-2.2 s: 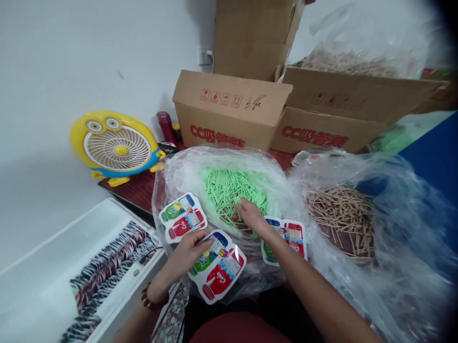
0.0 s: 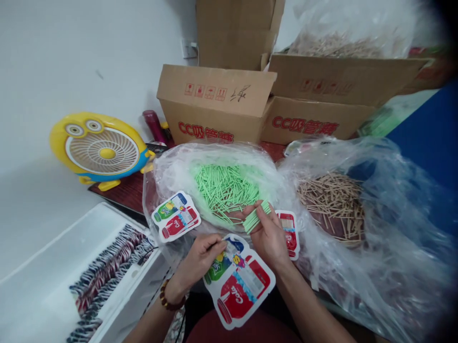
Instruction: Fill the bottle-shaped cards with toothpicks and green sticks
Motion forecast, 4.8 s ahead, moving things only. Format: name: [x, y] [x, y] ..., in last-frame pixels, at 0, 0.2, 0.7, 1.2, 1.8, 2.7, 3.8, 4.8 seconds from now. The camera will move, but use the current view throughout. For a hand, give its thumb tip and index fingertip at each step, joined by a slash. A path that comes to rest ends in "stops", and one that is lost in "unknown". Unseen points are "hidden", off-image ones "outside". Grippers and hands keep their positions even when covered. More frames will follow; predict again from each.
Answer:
bottle-shaped card pouch: [238, 279] [242, 280] [241, 269] [231, 261] [233, 244] [241, 240] [293, 260] [293, 262]
bunch of green sticks: [256, 217] [256, 220] [252, 229] hidden hidden [229, 231] hidden hidden
left hand: [227, 242]/[218, 257] [229, 245]/[221, 259] [231, 240]/[232, 248] [226, 229]/[227, 238] [223, 224]/[229, 230] [234, 233]/[236, 227] [300, 250]/[297, 248] [300, 253]/[295, 256]
right hand: [259, 207]/[257, 202] [260, 210]/[257, 206] [249, 225]/[246, 223] [235, 241]/[228, 211] [240, 234]/[241, 239] [248, 226]/[250, 230] [301, 244]/[305, 253] [377, 224]/[361, 214]

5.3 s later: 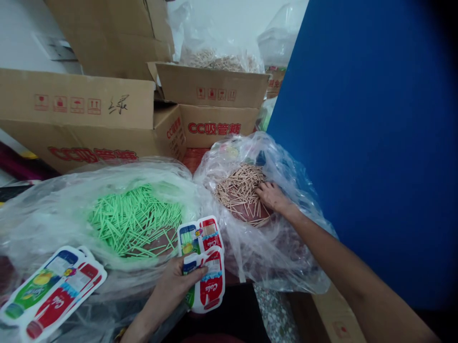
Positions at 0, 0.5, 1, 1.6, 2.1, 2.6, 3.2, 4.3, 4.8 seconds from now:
bottle-shaped card pouch: [203, 281] [200, 285] [199, 286] [200, 287] [201, 287] [204, 296] [201, 289] [187, 268] [183, 275]
bunch of toothpicks: hidden hidden [256, 204] [255, 204] [260, 204] [218, 238] [214, 244] [191, 260] [201, 244]
left hand: [209, 267]/[210, 268] [204, 273]/[206, 271] [204, 275]/[206, 273] [203, 275]/[205, 271] [205, 274]/[209, 268] [205, 286]/[206, 278] [201, 279]/[204, 272] [177, 267]/[177, 252] [172, 280]/[170, 275]
right hand: [262, 196]/[257, 194] [256, 194]/[257, 200] [251, 204]/[251, 205] [250, 207]/[250, 207] [260, 197]/[257, 197] [222, 226]/[217, 227] [210, 244]/[207, 248] [186, 271]/[185, 255] [191, 280]/[187, 278]

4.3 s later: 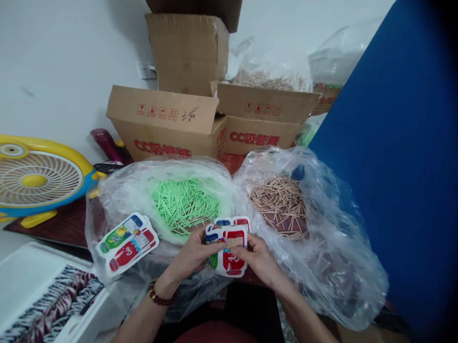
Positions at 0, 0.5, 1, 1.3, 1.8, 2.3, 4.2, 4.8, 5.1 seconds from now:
bottle-shaped card pouch: [227, 251] [220, 256] [235, 241] stops
bottle-shaped card pouch: [127, 243] [127, 243] [127, 243] [127, 243] [133, 244] [129, 244] [136, 257] [136, 260] [139, 261]
bunch of toothpicks: [235, 243] [240, 235] [243, 229] hidden hidden hidden hidden hidden hidden
left hand: [227, 244]/[224, 234] [217, 255]/[214, 251] [222, 252]/[217, 227] [157, 237]/[154, 224] [129, 235]/[124, 223] [120, 228]/[120, 230] [119, 247]/[125, 238] [121, 248]/[127, 239] [123, 249]/[129, 241]
right hand: [232, 250]/[229, 238] [232, 259]/[228, 258] [250, 230]/[250, 225] [205, 224]/[206, 226] [183, 226]/[186, 219] [190, 215]/[189, 217] [185, 223]/[185, 219] [184, 221]/[186, 208] [180, 227]/[179, 218]

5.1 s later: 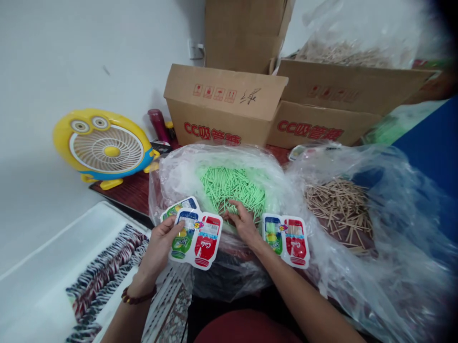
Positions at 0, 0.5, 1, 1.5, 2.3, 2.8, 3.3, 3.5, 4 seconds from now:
bottle-shaped card pouch: [196, 238] [202, 252] [228, 264] [228, 259] [244, 270] [243, 258] [236, 254] [245, 238] [261, 242]
bunch of green sticks: [233, 209] [237, 208] [244, 207] [231, 219] [253, 219] [246, 223] [246, 224] stops
left hand: [186, 225]/[187, 218] [195, 231]/[195, 228] [222, 238]/[220, 242] [227, 231]/[221, 238] [235, 236]/[228, 250] [235, 232]/[234, 237] [233, 224]/[233, 231] [233, 222]/[236, 224] [253, 231]/[254, 227]
right hand: [229, 214]/[227, 204] [233, 209]/[234, 205] [243, 202]/[244, 199] [230, 223]/[229, 227] [254, 210]/[252, 211] [247, 220]/[242, 205] [241, 238]/[235, 211] [253, 229]/[245, 226] [266, 228]/[263, 229]

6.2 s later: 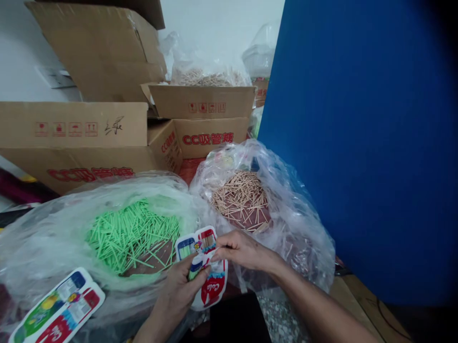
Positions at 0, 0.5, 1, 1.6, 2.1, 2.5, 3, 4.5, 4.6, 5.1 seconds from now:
bottle-shaped card pouch: [208, 281] [206, 284] [204, 283] [202, 293] [197, 302] [198, 307] [193, 306] [191, 310] stops
bunch of toothpicks: hidden hidden hidden hidden [245, 218] [245, 219] hidden [254, 209] [254, 207] [248, 218]
left hand: [210, 267]/[212, 263] [210, 268]/[213, 265] [208, 266]/[209, 267] [207, 276]/[207, 275] [199, 284]/[200, 282] [200, 286]/[202, 282] [195, 287]/[196, 287] stops

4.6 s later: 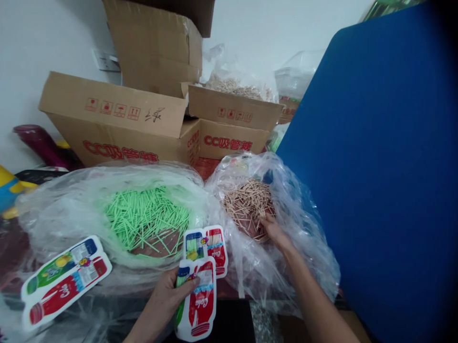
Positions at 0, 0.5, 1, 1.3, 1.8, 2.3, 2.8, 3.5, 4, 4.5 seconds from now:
bottle-shaped card pouch: [195, 298] [195, 300] [206, 297] [210, 300] [206, 296] [199, 284] [197, 273] [192, 281] [204, 255] [200, 258]
bunch of toothpicks: [262, 216] [255, 225] [264, 221] [235, 243] [227, 246] [206, 272] [208, 260] [202, 267] [213, 241] hidden
left hand: [201, 278]/[200, 278] [201, 280]/[200, 278] [212, 280]/[213, 280] [215, 284]/[215, 282] [209, 281]/[210, 276] [203, 267]/[204, 262] [198, 270]/[195, 252] [198, 274]/[198, 272] [186, 256]/[180, 235] [187, 285]/[189, 256]
right hand: [258, 216]/[257, 221] [253, 222]/[253, 221] [265, 218]/[263, 215] [238, 238]/[236, 236] [224, 245]/[220, 245] [215, 262]/[205, 247] [205, 270]/[202, 255] [199, 281]/[195, 269] [216, 248]/[219, 241] [189, 232]/[188, 233]

